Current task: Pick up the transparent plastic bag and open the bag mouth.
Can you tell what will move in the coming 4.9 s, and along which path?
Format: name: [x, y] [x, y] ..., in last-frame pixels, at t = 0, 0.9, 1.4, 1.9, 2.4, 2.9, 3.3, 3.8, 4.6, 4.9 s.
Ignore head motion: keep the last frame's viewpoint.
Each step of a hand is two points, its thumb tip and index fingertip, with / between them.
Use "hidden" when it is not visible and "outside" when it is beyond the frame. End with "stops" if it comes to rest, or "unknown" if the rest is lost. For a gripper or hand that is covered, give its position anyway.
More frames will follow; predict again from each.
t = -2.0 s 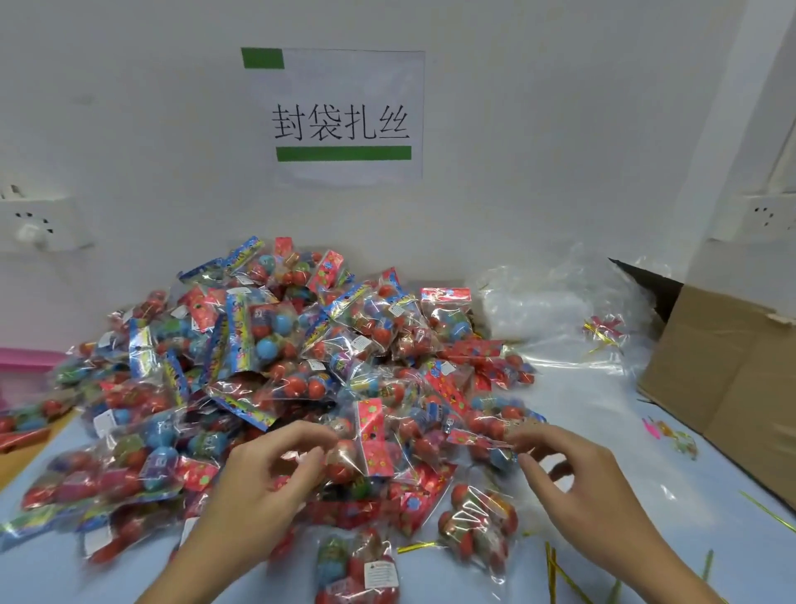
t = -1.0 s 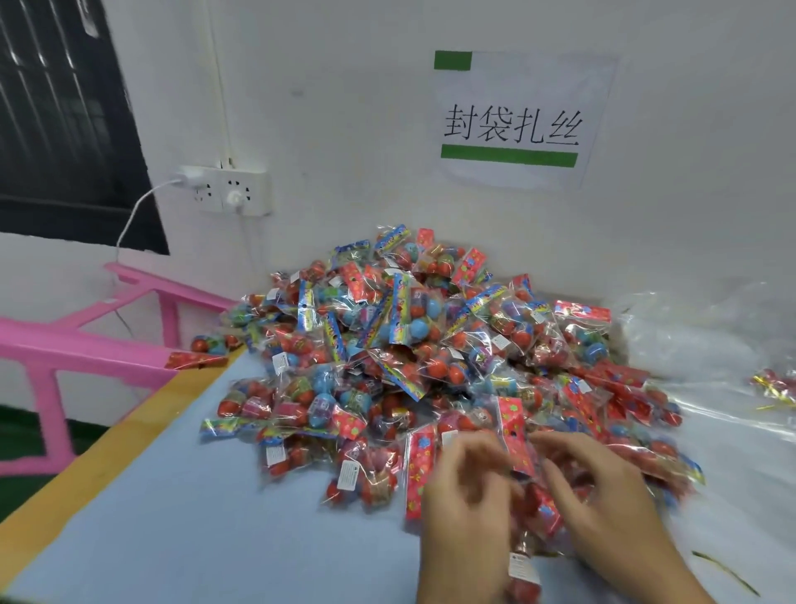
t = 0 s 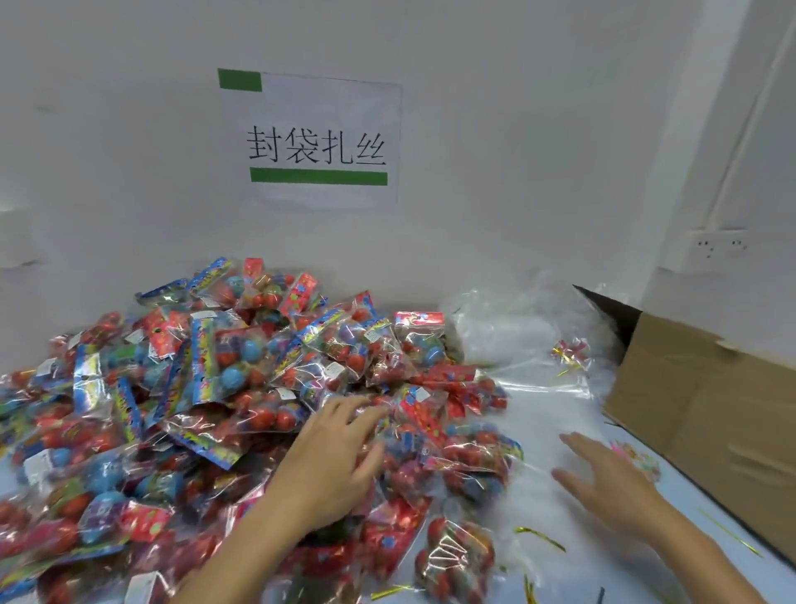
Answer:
transparent plastic bag: [560, 455] [560, 455] [558, 453] [549, 425] [524, 453] [547, 454] [560, 458] [562, 452] [565, 325] [517, 350]
left hand: [384, 430]/[391, 402] [414, 398]/[415, 404] [420, 399]/[428, 396] [425, 382]/[436, 369] [458, 437]/[473, 403] [477, 402]/[481, 394] [441, 387]/[448, 378] [438, 383]/[451, 374] [442, 380]/[452, 378] [426, 347]/[411, 322]
right hand: [553, 466]/[561, 430] [525, 443]/[532, 425] [549, 409]/[539, 415] [542, 361]/[533, 363] [480, 447]/[478, 444] [540, 493]/[543, 490] [637, 494]/[589, 487] [555, 434]/[548, 435] [606, 271]/[593, 280] [529, 303]/[512, 310]

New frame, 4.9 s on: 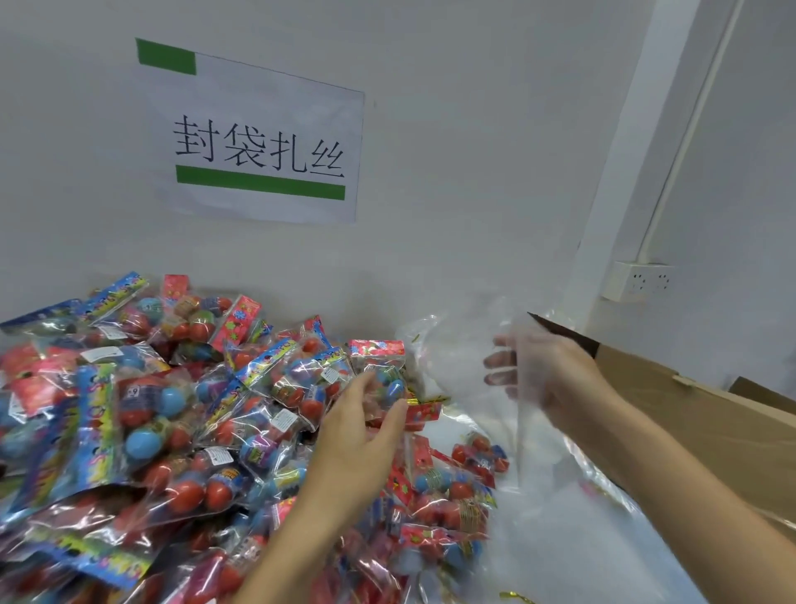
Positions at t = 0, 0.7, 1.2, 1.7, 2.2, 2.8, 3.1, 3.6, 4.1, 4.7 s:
transparent plastic bag: [498, 392] [379, 446] [372, 453] [404, 404] [386, 452] [372, 410] [373, 421] [373, 397] [380, 397] [399, 391]
left hand: [403, 394]/[381, 361] [315, 362]/[304, 383] [286, 358]/[275, 381] [308, 395]/[310, 398] [369, 388]/[361, 398] [326, 377]/[299, 395] [348, 384]/[340, 392] [370, 369]/[356, 366] [353, 381]/[363, 375] [383, 393]/[391, 396]
right hand: [508, 340]/[491, 347] [463, 361]/[425, 379] [481, 403]/[467, 395] [498, 338]/[506, 330] [344, 397]/[349, 397] [433, 374]/[416, 364] [391, 395]/[359, 399] [363, 411]/[377, 322] [375, 404]/[345, 381] [405, 431]/[374, 395]

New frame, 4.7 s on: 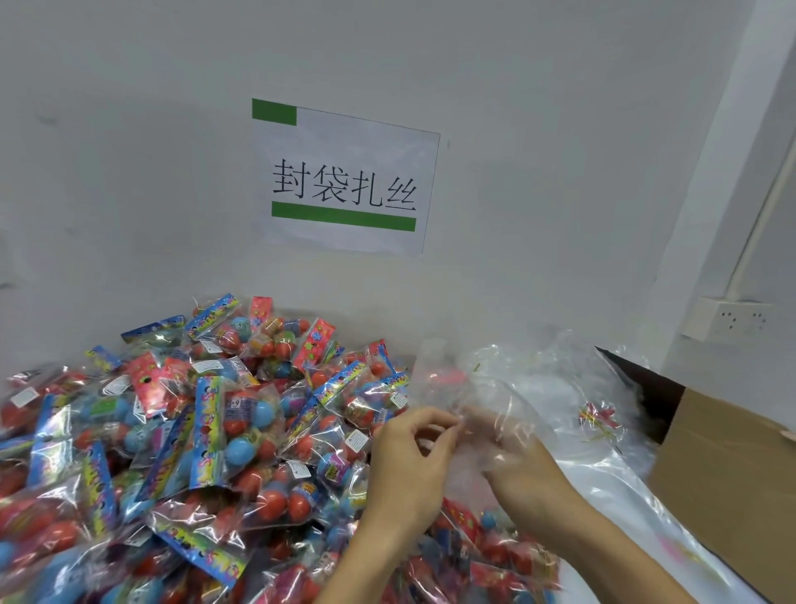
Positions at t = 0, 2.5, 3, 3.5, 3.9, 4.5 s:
transparent plastic bag: [473, 423] [502, 438] [515, 440] [480, 432] [473, 483] [449, 436]
left hand: [458, 424]/[468, 428] [405, 415]/[419, 416] [443, 417]/[433, 416] [371, 380]/[379, 380] [406, 440]/[410, 445] [348, 385]/[347, 382]

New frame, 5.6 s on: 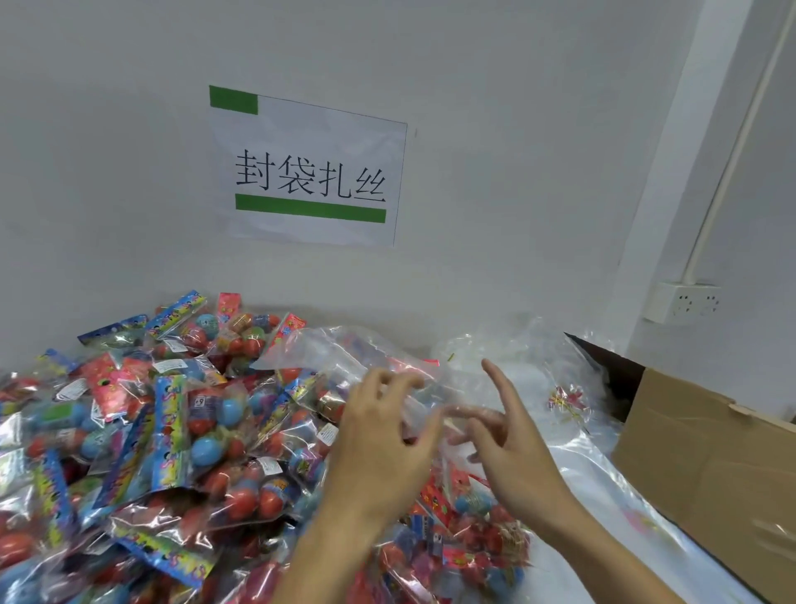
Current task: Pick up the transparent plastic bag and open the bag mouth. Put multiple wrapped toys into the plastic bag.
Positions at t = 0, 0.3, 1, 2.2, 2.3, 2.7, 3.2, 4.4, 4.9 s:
transparent plastic bag: [367, 380] [373, 365] [407, 413] [407, 403] [408, 406] [412, 433] [430, 447] [440, 489] [448, 494]
toy egg packet with red header: [483, 543] [483, 543] [475, 521] [547, 460] [563, 436] [518, 457] [507, 457] [532, 401] [526, 374]
toy egg packet with red header: [526, 485] [526, 485] [526, 485] [526, 485] [526, 485] [526, 485] [516, 504] [537, 444] [539, 427]
left hand: [447, 403]/[436, 379] [470, 425]/[465, 396] [368, 434]/[397, 399] [347, 379]/[356, 389] [342, 378]/[351, 390] [355, 388]/[360, 406] [375, 395]/[376, 419] [404, 424]/[409, 428] [396, 466]/[473, 403]
right hand: [466, 417]/[479, 353] [461, 484]/[459, 363] [455, 511]/[422, 490] [578, 488]/[568, 404] [574, 458]/[570, 405] [506, 477]/[501, 456] [485, 484]/[499, 446] [548, 405]/[543, 395] [549, 377]/[541, 366]

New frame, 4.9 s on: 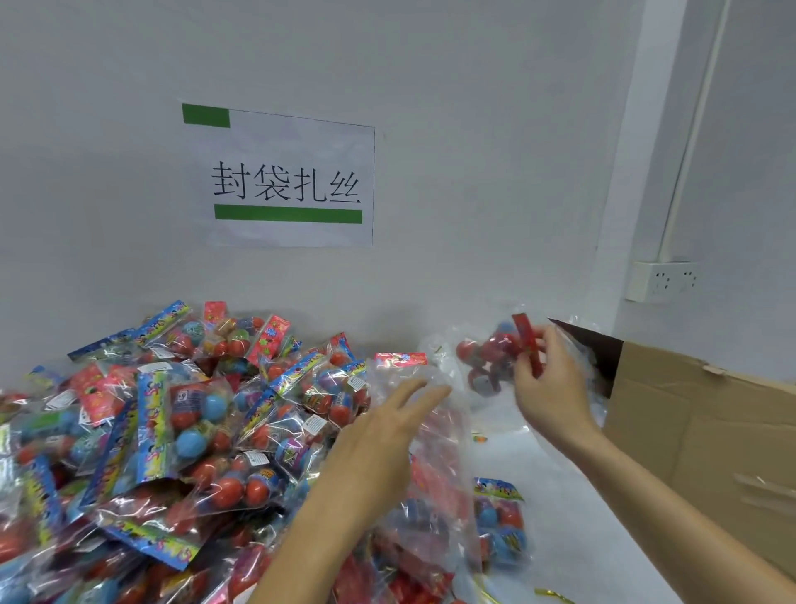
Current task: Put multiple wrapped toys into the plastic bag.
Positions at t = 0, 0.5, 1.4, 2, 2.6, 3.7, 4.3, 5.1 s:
transparent plastic bag: [429, 467] [443, 473] [446, 437] [421, 440] [428, 462] [407, 423] [427, 352] [401, 348]
toy egg packet with red header: [500, 349] [458, 361] [495, 376] [557, 331] [467, 380] [465, 401] [481, 384] [461, 376]
toy egg packet with red header: [485, 370] [458, 384] [497, 395] [565, 346] [615, 418] [505, 423] [492, 404] [469, 396]
left hand: [378, 446]/[447, 378] [384, 456]/[433, 364] [434, 499]/[504, 442] [382, 370]/[411, 345] [400, 379]/[399, 369] [417, 355]/[408, 382] [429, 398]/[433, 392] [417, 386]/[430, 386]
right hand: [523, 351]/[513, 340] [443, 368]/[455, 350] [489, 369]/[491, 365] [555, 316]/[552, 311] [489, 365]/[490, 358] [461, 392]/[468, 390] [479, 376]/[481, 383] [459, 366]/[452, 366]

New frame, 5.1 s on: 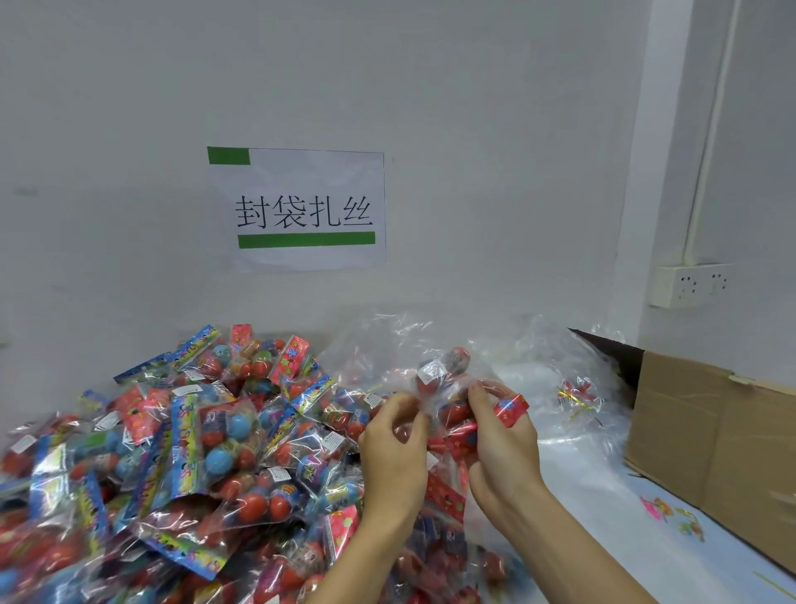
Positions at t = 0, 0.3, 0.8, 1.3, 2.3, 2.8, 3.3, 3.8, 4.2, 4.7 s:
transparent plastic bag: [410, 367] [433, 355] [464, 356] [479, 370] [474, 409] [469, 415] [436, 371] [429, 369] [431, 378] [412, 382]
toy egg packet with red header: [470, 392] [491, 373] [482, 360] [485, 374] [486, 380] [485, 388] [424, 343] [430, 343] [426, 352] [398, 353]
toy egg packet with red header: [453, 421] [476, 402] [461, 381] [472, 389] [470, 409] [471, 412] [419, 371] [417, 366] [422, 372] [385, 385]
left hand: [427, 403]/[439, 403] [449, 457]/[456, 467] [479, 371]/[452, 329] [479, 382]/[491, 381] [429, 416]/[430, 463] [432, 419]/[413, 413] [394, 368]/[378, 341] [388, 372]/[381, 364] [403, 394]/[403, 403] [361, 357]/[376, 349]
right hand: [468, 383]/[462, 383] [493, 371]/[500, 372] [470, 365]/[484, 358] [474, 382]/[484, 385] [480, 383]/[493, 379] [486, 386]/[484, 400] [412, 347]/[423, 353] [424, 345]/[423, 352] [431, 356]/[434, 370] [393, 358]/[387, 364]

